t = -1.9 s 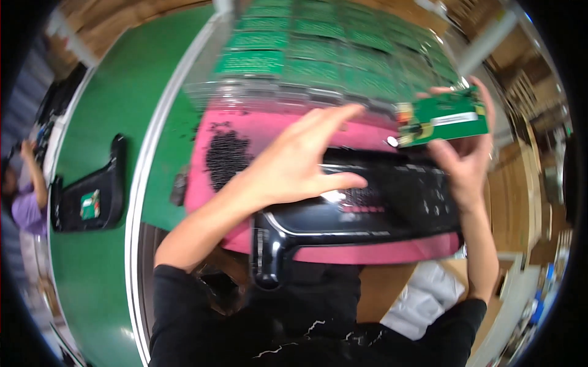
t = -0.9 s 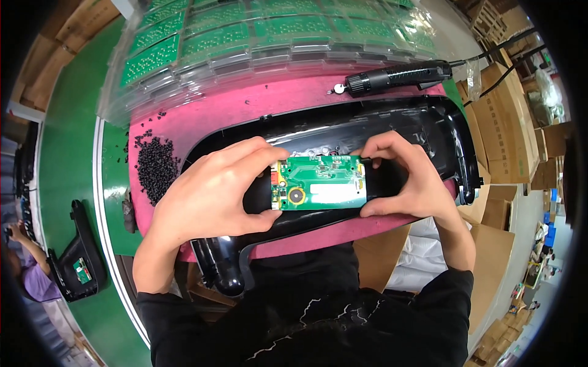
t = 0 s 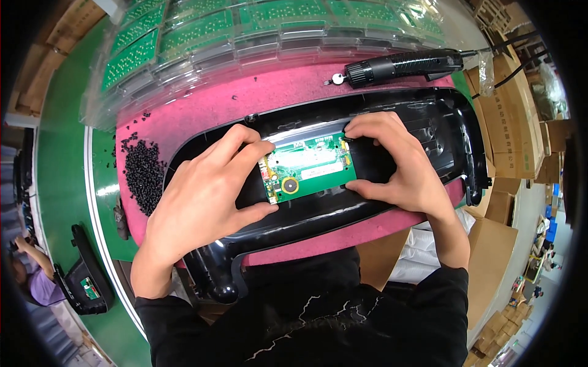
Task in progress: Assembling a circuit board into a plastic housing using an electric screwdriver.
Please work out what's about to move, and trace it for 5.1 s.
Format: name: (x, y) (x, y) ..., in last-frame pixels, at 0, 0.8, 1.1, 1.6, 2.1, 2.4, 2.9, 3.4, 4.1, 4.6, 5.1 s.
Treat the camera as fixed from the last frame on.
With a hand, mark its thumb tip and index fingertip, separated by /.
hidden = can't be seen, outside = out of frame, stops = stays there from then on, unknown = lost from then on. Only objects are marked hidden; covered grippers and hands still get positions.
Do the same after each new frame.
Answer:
green circuit board: (308, 168) (324, 159) (319, 142) stops
black electric screwdriver: (401, 67) (401, 67) (401, 67) (400, 33) (379, 58) (405, 102) (420, 131) (365, 106) (375, 116) (406, 89) (413, 117)
left hand: (259, 206)/(266, 148) (255, 213)/(256, 155) (161, 144)/(157, 122) (156, 140)/(160, 126) (229, 133)/(232, 119) (256, 140)/(265, 129) (265, 133)/(272, 120) (243, 96)/(257, 74) (247, 103)/(281, 93) (272, 127)/(266, 99) (271, 145)/(269, 138)
right hand: (357, 182)/(355, 135) (361, 191)/(352, 133) (453, 85)/(460, 57) (419, 7)/outside (482, 9)/outside unknown

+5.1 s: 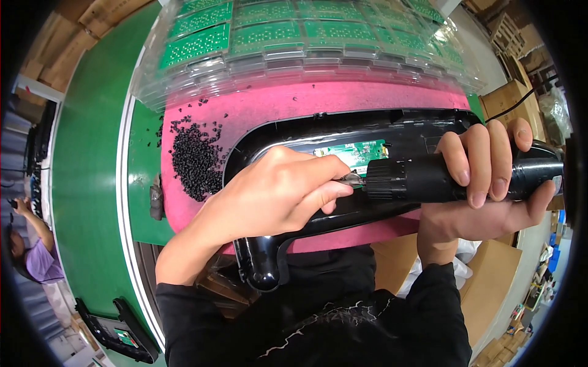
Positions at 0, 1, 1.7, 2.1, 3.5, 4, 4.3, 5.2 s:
black electric screwdriver: (459, 176) (463, 208) (467, 213) (464, 213) (482, 145) (486, 161) (468, 238) (456, 183)
left hand: (339, 186)/(337, 180) (340, 187)/(341, 176) (348, 188)/(351, 177) (350, 189)/(354, 179) (332, 195)/(328, 186) (323, 188)/(324, 181) (337, 198)/(338, 186) (310, 150)/(298, 159)
right hand: (553, 191)/(527, 141) (523, 278)/(530, 206) (518, 291)/(532, 219) (517, 284)/(529, 219) (513, 145)/(468, 106) (524, 181)/(473, 119) (543, 293)/(544, 223) (523, 215)/(444, 134)

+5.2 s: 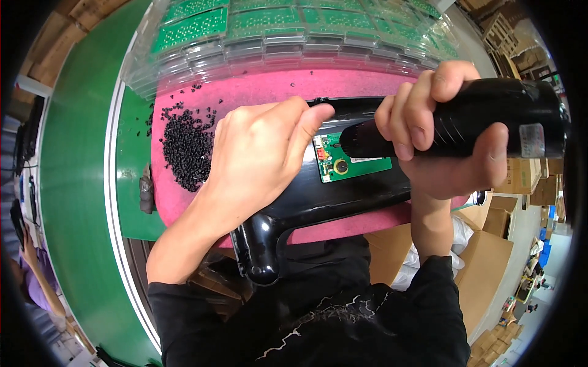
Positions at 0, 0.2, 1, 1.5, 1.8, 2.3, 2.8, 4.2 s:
black electric screwdriver: (455, 124) (440, 110) (437, 72) (484, 155) (488, 175) (476, 179) (454, 172) (487, 94)
left hand: (312, 116)/(300, 127) (317, 113)/(296, 118) (312, 134)/(307, 127) (340, 154)/(335, 141) (344, 158)/(343, 146) (325, 113)/(315, 112) (329, 126)/(314, 121) (291, 177)/(315, 124)
right hand: (521, 136)/(437, 77) (480, 115)/(405, 75) (405, 94)/(351, 68) unknown

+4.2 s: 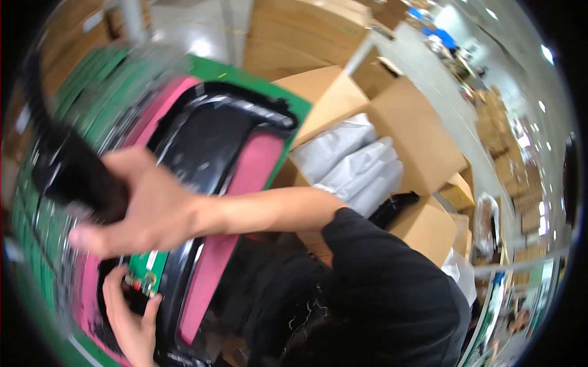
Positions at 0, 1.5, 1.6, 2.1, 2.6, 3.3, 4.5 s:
black plastic housing: (175, 216) (175, 216) (175, 216) (175, 216) (175, 216) (175, 210) (171, 229)
black electric screwdriver: (84, 182) (164, 176) (160, 202) (140, 219) (133, 178) (146, 126) (146, 126)
left hand: (158, 298)/(127, 264) (162, 286)/(132, 258) (162, 286)/(132, 258) (161, 284)/(131, 259) (163, 283)/(131, 260) (105, 269)/(97, 265) (118, 276)/(113, 281)
right hand: (87, 231)/(109, 207) (80, 243)/(78, 227) (76, 276)/(71, 253) (86, 340)/(87, 284) (65, 244)/(79, 236) (360, 187)/(382, 43) unknown

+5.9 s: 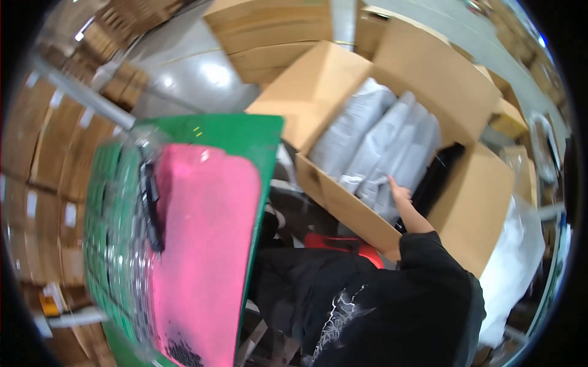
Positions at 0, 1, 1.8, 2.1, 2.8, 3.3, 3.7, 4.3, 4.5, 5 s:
black plastic housing: (434, 182) hidden (233, 259) (239, 254) (219, 267) stops
green circuit board: hidden hidden hidden hidden (82, 262) (210, 310) (219, 306) (202, 288) stops
left hand: outside outside (187, 312)/(155, 298) (185, 292)/(181, 290) (168, 305)/(149, 301) (214, 333)/(199, 298) (216, 333)/(195, 311) (212, 319)/(181, 299) (214, 315)/(182, 297) (216, 316)/(184, 297)
right hand: (387, 177)/(409, 193) (368, 184)/(358, 186) (278, 327)/(288, 325) (157, 274)/(147, 271) (115, 262)/(84, 256) (212, 298)/(173, 293) (213, 277)/(206, 275) (218, 278)/(183, 261) (218, 272)/(186, 259) (220, 269)/(187, 259)

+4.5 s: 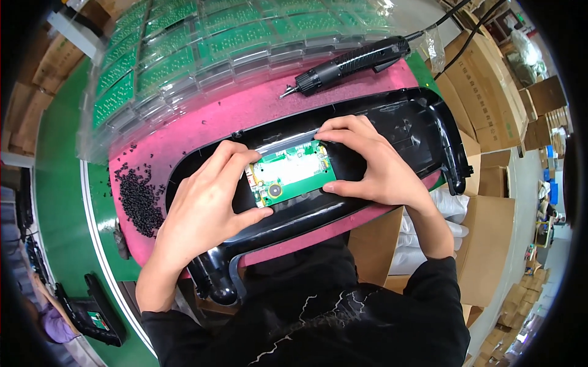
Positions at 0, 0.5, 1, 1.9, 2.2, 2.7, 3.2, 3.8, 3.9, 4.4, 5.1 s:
black electric screwdriver: (351, 66) (351, 66) (351, 66) (341, 39) (353, 44) (353, 101) (357, 156) (402, 82) (395, 79) (385, 69) (319, 162)
left hand: (261, 212)/(256, 157) (261, 215)/(256, 159) (266, 213)/(259, 158) (151, 157)/(153, 153) (174, 137)/(174, 125) (224, 150)/(224, 137) (245, 162)/(240, 151) (261, 187)/(251, 176) (263, 188)/(254, 177) (261, 183)/(250, 175) (266, 190)/(264, 172)
right hand: (334, 187)/(323, 137) (335, 186)/(321, 137) (338, 184)/(325, 135) (356, 15)/(352, 7) outside (545, 103)/(433, 2) (536, 252)/(466, 92) (403, 60)/(354, 56) (392, 57)/(349, 57) (353, 59)/(320, 56) (539, 229)/(432, 96)

